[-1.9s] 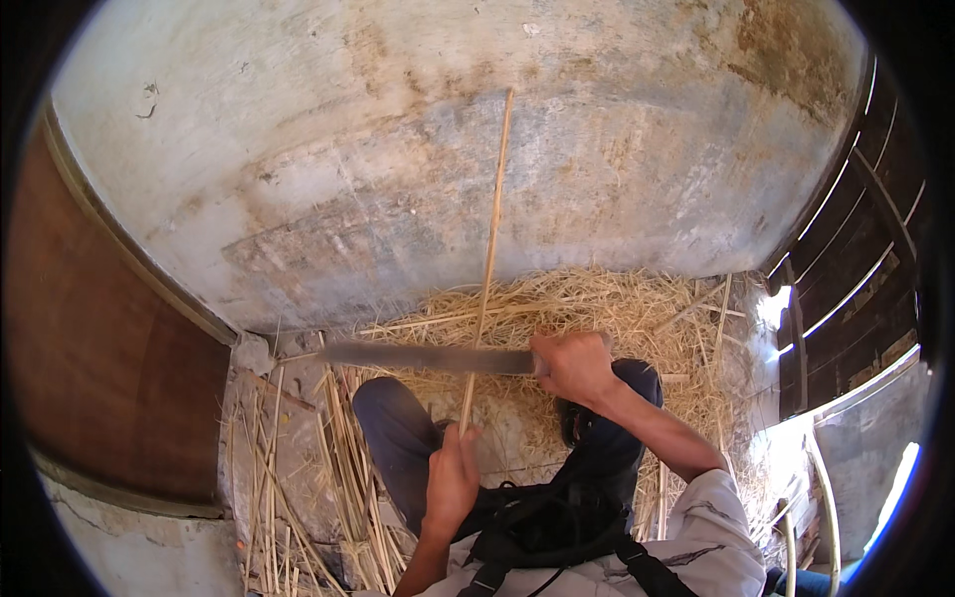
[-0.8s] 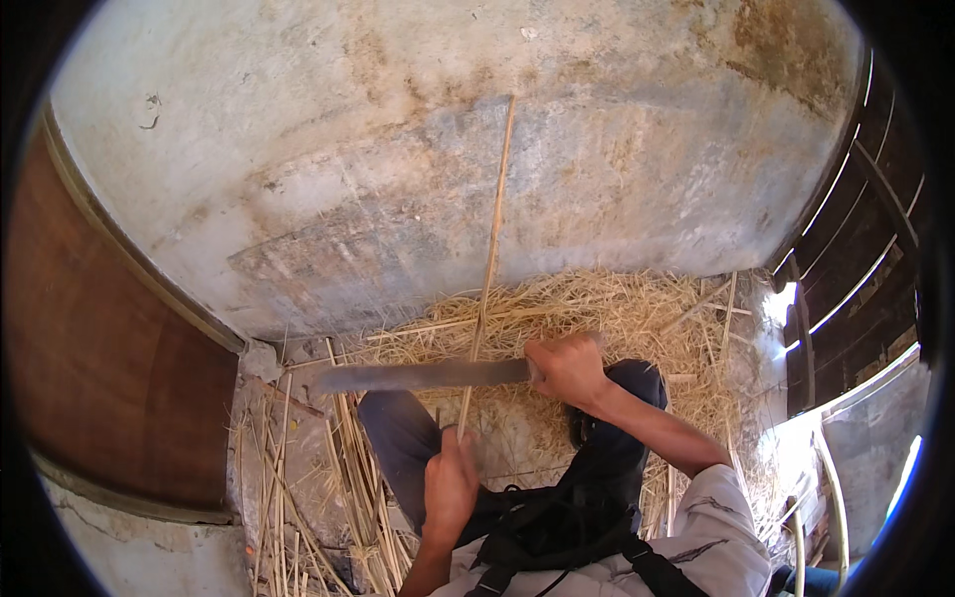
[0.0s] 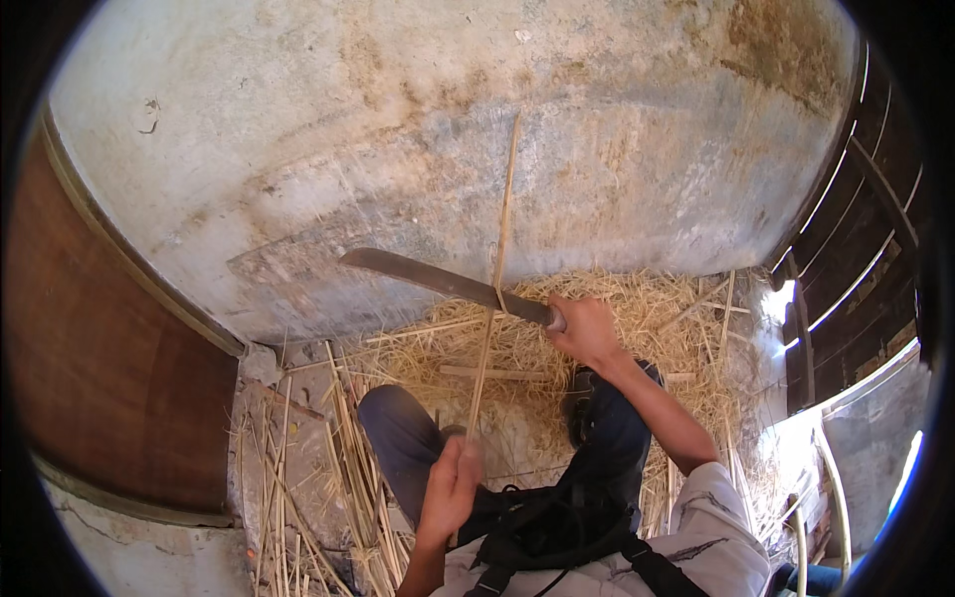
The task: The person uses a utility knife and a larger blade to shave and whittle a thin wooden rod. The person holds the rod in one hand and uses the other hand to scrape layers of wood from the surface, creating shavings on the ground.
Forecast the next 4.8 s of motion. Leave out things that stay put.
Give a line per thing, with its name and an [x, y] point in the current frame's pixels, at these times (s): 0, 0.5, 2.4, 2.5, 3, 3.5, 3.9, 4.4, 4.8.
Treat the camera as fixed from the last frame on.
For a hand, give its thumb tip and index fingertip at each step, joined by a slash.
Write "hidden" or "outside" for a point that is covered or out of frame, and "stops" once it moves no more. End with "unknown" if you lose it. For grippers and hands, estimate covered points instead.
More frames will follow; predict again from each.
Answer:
machete with a long dark blade: [466, 288] [449, 368] [448, 373] [461, 304] [444, 418] [451, 361] [463, 263] [476, 204] [445, 337]
right hand: [550, 329]/[552, 316] [542, 346]/[541, 336] [542, 367]/[540, 356] [545, 335]/[546, 326] [539, 402]/[535, 389] [543, 366]/[540, 357] [544, 303]/[543, 298] [548, 257]/[546, 255] [528, 327]/[519, 315]

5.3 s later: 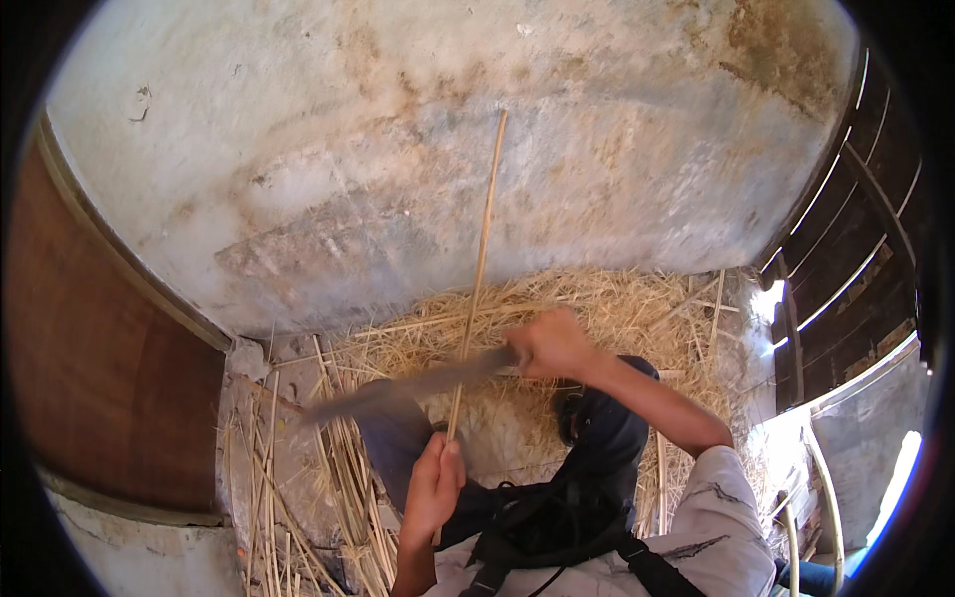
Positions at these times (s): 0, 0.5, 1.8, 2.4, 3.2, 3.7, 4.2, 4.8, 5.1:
machete with a long dark blade: [436, 379] [434, 392] [464, 258] [452, 250] [465, 231] [433, 333] [417, 368] [454, 235] [485, 209]
left hand: [451, 442]/[457, 460] [462, 448]/[459, 454] [472, 447]/[473, 458] [463, 445]/[467, 459] [471, 449]/[469, 456] [450, 438]/[464, 461] [428, 439]/[430, 459] [450, 438]/[464, 463] [449, 439]/[461, 467]
right hand: [524, 347]/[521, 337] [528, 365]/[525, 359] [544, 298]/[539, 289] [534, 288]/[533, 282] [539, 257]/[534, 255] [522, 325]/[519, 316] [506, 349]/[505, 342] [518, 283]/[521, 278] [492, 290]/[488, 297]

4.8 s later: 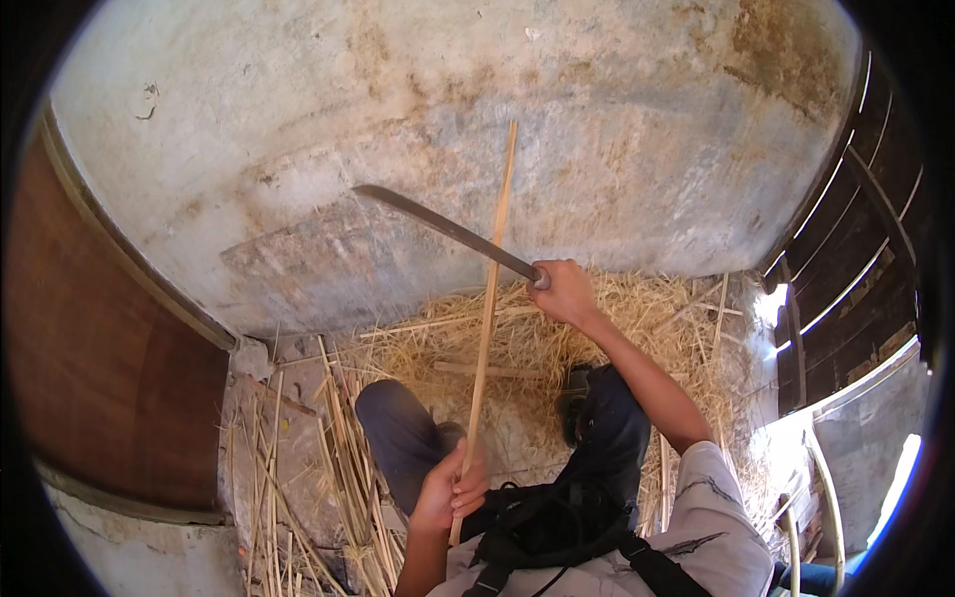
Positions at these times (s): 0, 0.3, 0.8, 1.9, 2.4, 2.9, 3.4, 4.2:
machete with a long dark blade: [463, 236] [494, 210] [505, 153] [415, 447] [456, 299] [421, 376] [444, 347] [439, 391]
thin wooden rod: [489, 304] [488, 304] [493, 264] [501, 269] stops
left hand: [457, 439]/[471, 464] [456, 440]/[468, 468] [465, 470]/[465, 463] [481, 470]/[486, 466] [492, 475]/[488, 478] [483, 470]/[481, 475] stops
right hand: [526, 284]/[529, 279] [501, 291]/[497, 298] [494, 243]/[505, 254] [515, 450]/[524, 433] [540, 372]/[547, 360] [531, 409]/[536, 387] [539, 391]/[545, 375] [546, 396]/[547, 379]

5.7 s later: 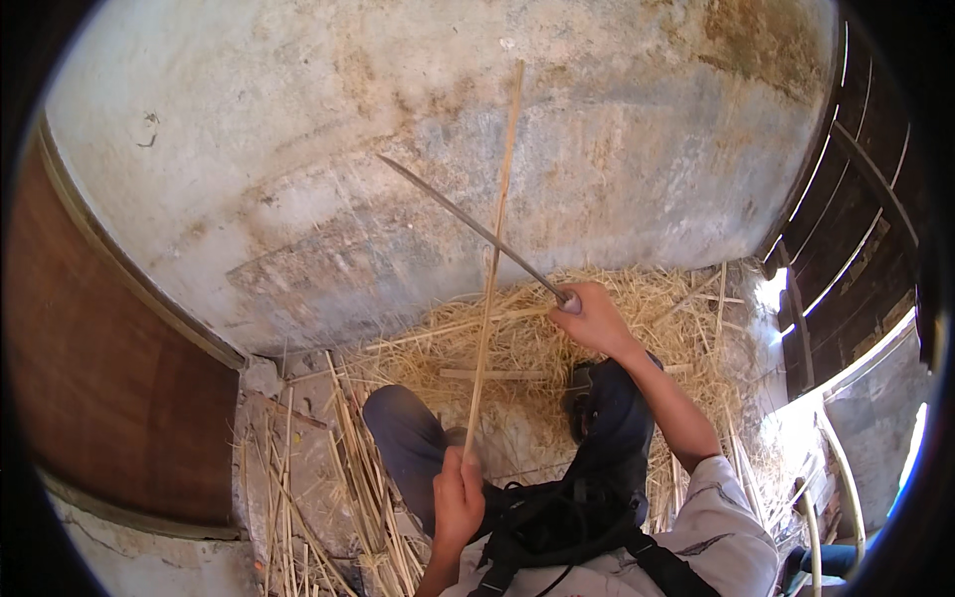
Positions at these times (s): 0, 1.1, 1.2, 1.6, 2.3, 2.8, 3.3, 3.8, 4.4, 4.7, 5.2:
machete with a long dark blade: [488, 236] [462, 270] [492, 205] [505, 192] [528, 192] [585, 196] [419, 354] [435, 312] [423, 340] [456, 253] [510, 216]
thin wooden rod: [492, 273] [482, 276] [486, 277] [484, 274] [496, 259] [511, 274] [459, 228] [468, 243] [477, 246] [481, 262] [504, 258]
left hand: [472, 457]/[474, 465] [472, 464]/[475, 473] [475, 465]/[479, 474] [467, 458]/[467, 465] [433, 465]/[432, 470] [441, 427]/[431, 416] [460, 406]/[467, 400] [469, 413]/[470, 402] [466, 420]/[464, 405] [468, 436]/[468, 419] [471, 448]/[467, 429]
right hand: [552, 313]/[566, 312] [542, 304]/[541, 294] [548, 268]/[546, 259] [532, 267]/[525, 267] [501, 274]/[501, 276] [507, 294]/[511, 295] [509, 390]/[529, 360] [507, 357]/[530, 336] [498, 364]/[522, 341] [516, 308]/[540, 301] [521, 288]/[526, 294]

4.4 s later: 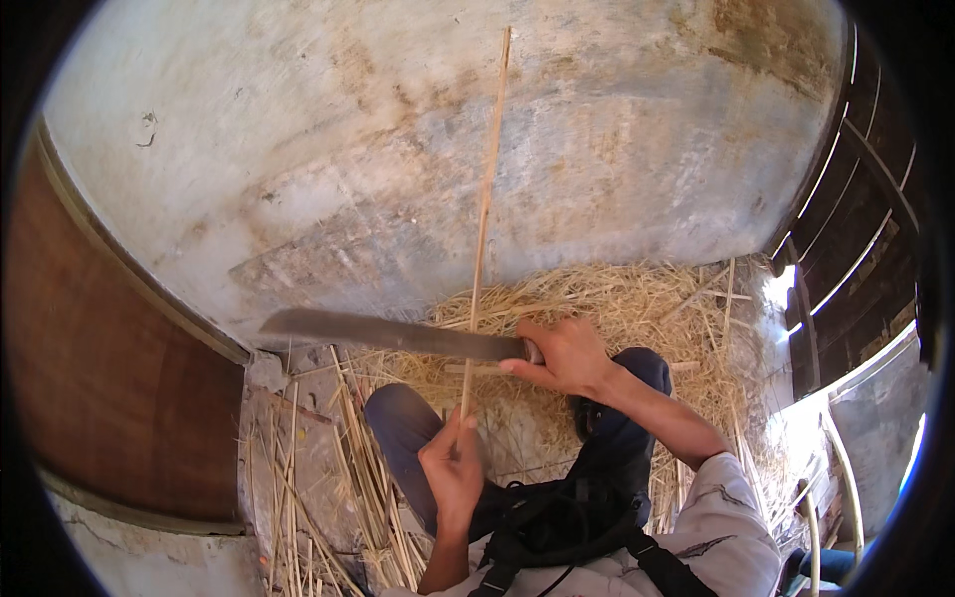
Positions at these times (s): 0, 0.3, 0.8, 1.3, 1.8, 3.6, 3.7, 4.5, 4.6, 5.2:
machete with a long dark blade: [425, 339] [460, 249] [516, 211] [591, 180] [459, 259] [604, 165] [609, 169] [655, 214] [652, 198] [440, 375]
thin wooden rod: [482, 242] [486, 258] [510, 254] [554, 252] [531, 248] [532, 310] [548, 320] [553, 319] [546, 306] [527, 290]
left hand: [469, 421]/[467, 405] [471, 437]/[471, 420] [475, 449]/[471, 429] [503, 439]/[447, 383] [489, 418]/[489, 418] [460, 469]/[449, 473] [457, 466]/[446, 471] [493, 437]/[484, 418] [487, 430]/[487, 419] [488, 412]/[490, 398]
right hand: [502, 365]/[528, 340] [522, 307]/[546, 299] [527, 288]/[532, 292] [524, 300]/[516, 316] [544, 336]/[551, 328] [600, 218]/[588, 231] [614, 222]/[574, 236] [603, 261]/[566, 269] [590, 255]/[565, 265] [552, 379]/[550, 364]

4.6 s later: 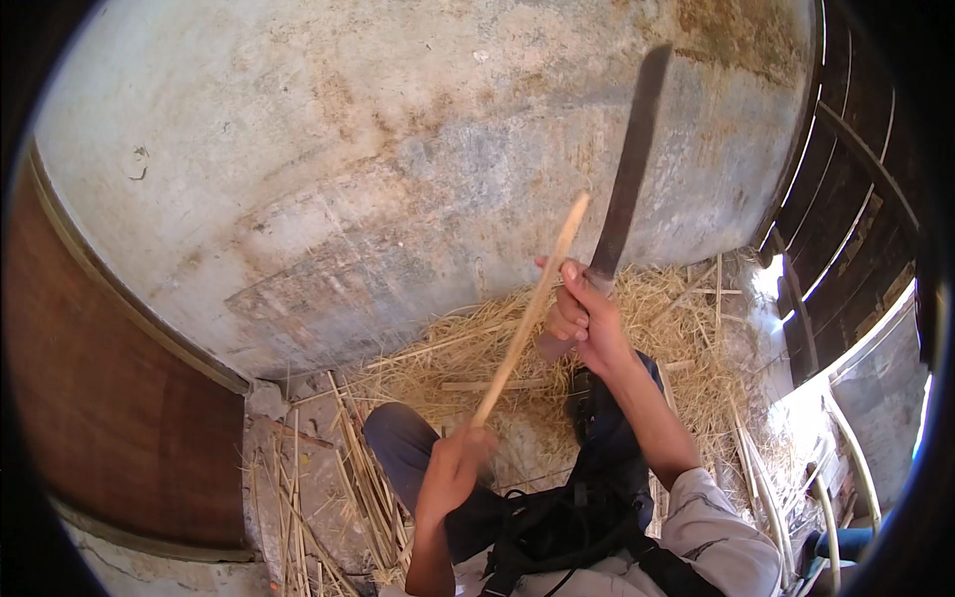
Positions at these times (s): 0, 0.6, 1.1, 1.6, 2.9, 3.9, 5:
machete with a long dark blade: [622, 204] [434, 390] [437, 379] [438, 389] [510, 249] [448, 354] [441, 378]
thin wooden rod: [530, 316] [511, 303] [496, 308] [499, 317] [497, 375] [496, 332] [490, 334]
left hand: [483, 440]/[483, 430] [481, 423]/[483, 409] [473, 419]/[478, 424] [474, 424]/[478, 434] [474, 467]/[478, 476] [470, 438]/[483, 445] [471, 438]/[471, 438]
right hand: [567, 265]/[544, 276] [543, 387]/[539, 373] [540, 386]/[538, 369] [540, 383]/[536, 366] [577, 292]/[574, 287] [519, 384]/[542, 363] [521, 392]/[547, 368]

